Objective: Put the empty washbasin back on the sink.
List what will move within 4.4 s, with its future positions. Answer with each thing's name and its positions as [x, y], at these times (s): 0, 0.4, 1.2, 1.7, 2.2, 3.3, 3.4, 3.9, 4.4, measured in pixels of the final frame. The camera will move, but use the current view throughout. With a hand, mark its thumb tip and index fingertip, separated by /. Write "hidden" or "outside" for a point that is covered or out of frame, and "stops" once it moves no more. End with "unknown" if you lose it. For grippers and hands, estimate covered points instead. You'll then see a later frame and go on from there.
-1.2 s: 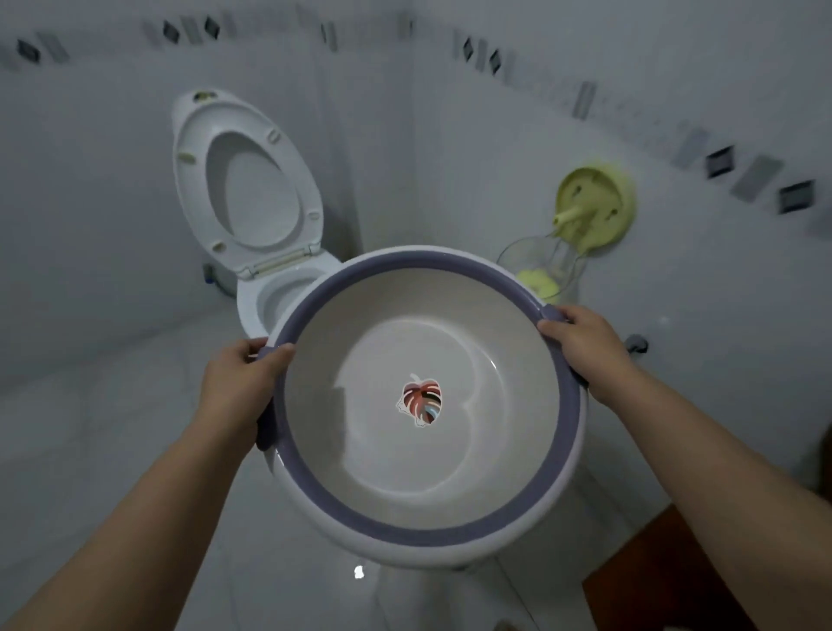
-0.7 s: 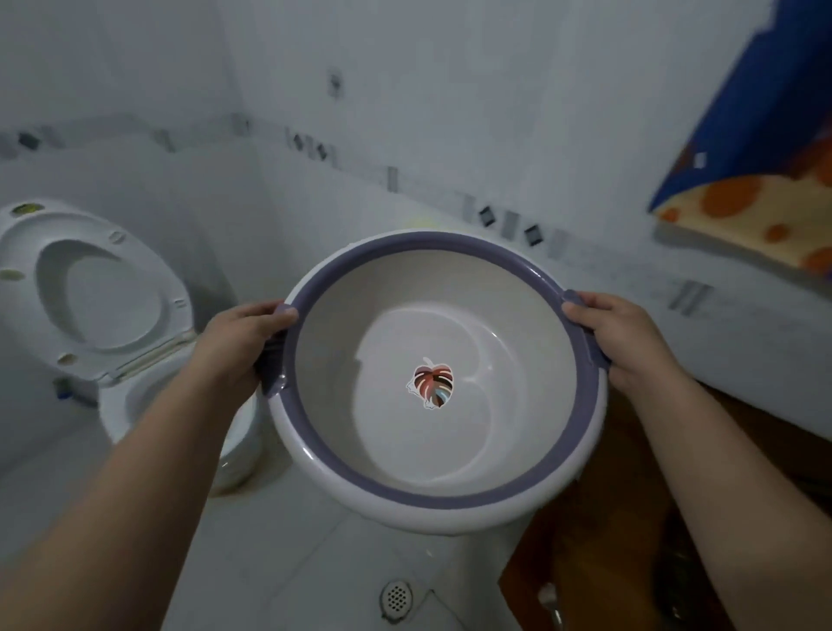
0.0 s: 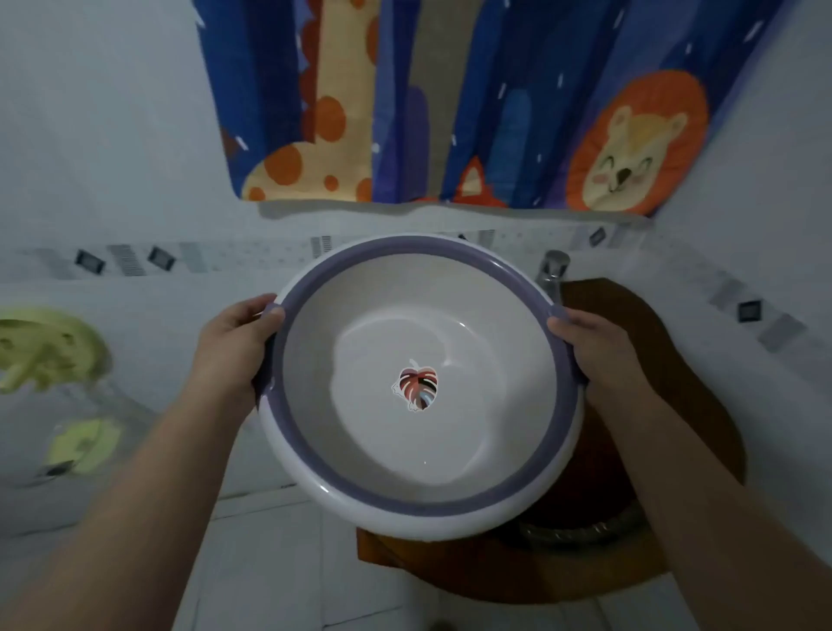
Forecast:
white washbasin with purple rim: [421, 385] [500, 405] [525, 419] [530, 418] [523, 425] stops
left hand: [277, 307]/[275, 293] [386, 320]/[385, 314] [433, 364]/[415, 362] [440, 392]/[427, 379] [435, 399]/[425, 389] [428, 407]/[417, 376] [428, 409]/[416, 378] [427, 413]/[412, 381] [433, 408]/[418, 391]
right hand: [548, 319]/[543, 314] [618, 352]/[616, 349] [601, 368]/[593, 364] [602, 366]/[600, 367] [594, 377]/[594, 376] [590, 377]/[592, 374] [590, 377]/[591, 372] [596, 386]/[602, 368] [596, 384]/[607, 365]

